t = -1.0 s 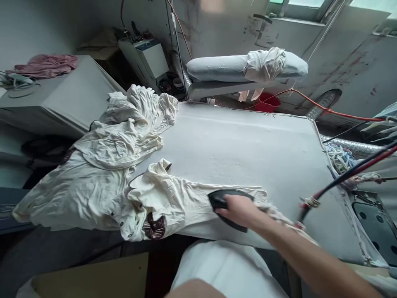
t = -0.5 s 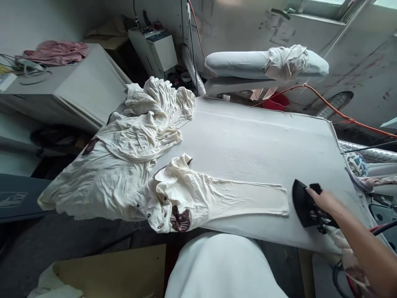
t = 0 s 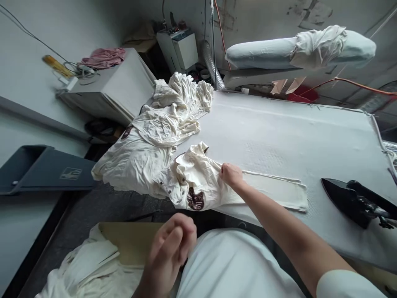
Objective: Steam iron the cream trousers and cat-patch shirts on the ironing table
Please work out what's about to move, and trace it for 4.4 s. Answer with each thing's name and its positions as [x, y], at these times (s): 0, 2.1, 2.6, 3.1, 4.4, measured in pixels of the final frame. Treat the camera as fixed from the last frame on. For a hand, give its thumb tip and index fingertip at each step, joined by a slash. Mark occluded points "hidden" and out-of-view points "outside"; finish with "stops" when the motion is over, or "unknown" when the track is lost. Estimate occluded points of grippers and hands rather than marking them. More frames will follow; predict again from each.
cream cat-patch shirt: [214, 182] [254, 146] [265, 138] [271, 127] [257, 155]
left hand: [185, 229]/[192, 232] [226, 146]/[217, 153] unknown
right hand: [223, 173]/[222, 174] [287, 172]/[291, 178] [353, 142]/[341, 148] [350, 143]/[339, 153] [305, 202]/[301, 201]

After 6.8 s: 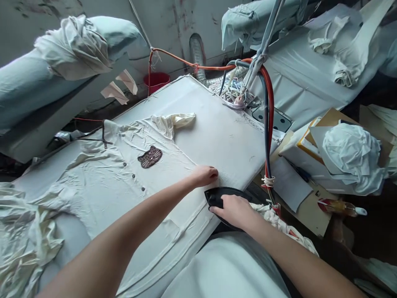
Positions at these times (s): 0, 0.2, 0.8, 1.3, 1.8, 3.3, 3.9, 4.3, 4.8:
black steam iron: [226, 205] [224, 205] [198, 187] [127, 187] [125, 249] [227, 135] stops
cream cat-patch shirt: [136, 186] [135, 186] [146, 202] [134, 211] [130, 203] [162, 255] [164, 238] [156, 248] [158, 263]
left hand: [215, 178]/[216, 180] [218, 177]/[217, 177] [70, 261]/[85, 255] [58, 219]/[60, 225] [57, 218]/[59, 222] [90, 291]/[92, 291] [140, 184]/[142, 188] [125, 208]/[121, 210] [122, 269]/[126, 251]
right hand: [212, 209]/[222, 208] [207, 210]/[217, 207] [179, 192]/[194, 191] [101, 190]/[117, 191] [105, 284]/[121, 265] unknown

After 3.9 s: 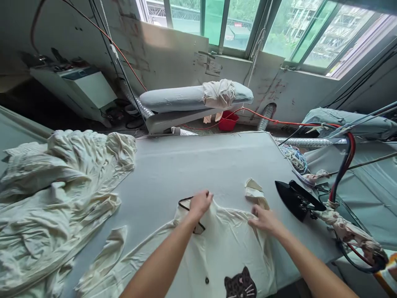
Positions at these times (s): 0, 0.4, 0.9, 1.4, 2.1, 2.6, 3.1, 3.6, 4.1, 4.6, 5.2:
black steam iron: [297, 199] [297, 199] [297, 199] [297, 199] [297, 199] [297, 199] [297, 214] [235, 233] [223, 235] [200, 212] [188, 235]
cream cat-patch shirt: [208, 261] [208, 268] [201, 288] [203, 281] [195, 264] [216, 266] [215, 280] [207, 277] [202, 279] [197, 275] [188, 293]
left hand: [213, 194]/[209, 198] [196, 207]/[190, 205] [170, 264]/[178, 246] [186, 239]/[188, 229] [168, 222]/[166, 227] [218, 198]/[216, 212] [187, 282]/[191, 269] [217, 202]/[216, 202] [207, 201]/[208, 200] [175, 213]/[180, 210] [143, 250]/[137, 259]
right hand: [253, 215]/[254, 214] [217, 203]/[216, 197] [235, 231]/[227, 223] [216, 228]/[208, 219] [186, 216]/[183, 229] [251, 216]/[247, 204] [276, 220]/[275, 218] [227, 243]/[232, 236] [210, 225]/[218, 227] [184, 232]/[193, 225] [170, 229]/[180, 228]

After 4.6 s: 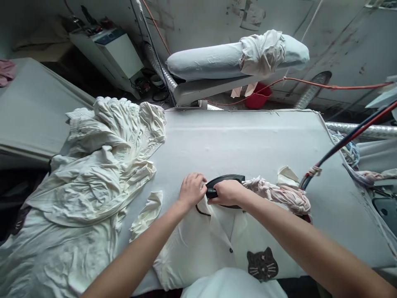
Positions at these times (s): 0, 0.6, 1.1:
black steam iron: [225, 190] [213, 208] [180, 216]
cream cat-patch shirt: [223, 244] [214, 254] [204, 258]
left hand: [203, 187]/[207, 185] [175, 212]/[170, 218] [159, 212]/[156, 219]
right hand: [212, 206]/[220, 201] [199, 200]/[207, 201] [160, 243]/[171, 230]

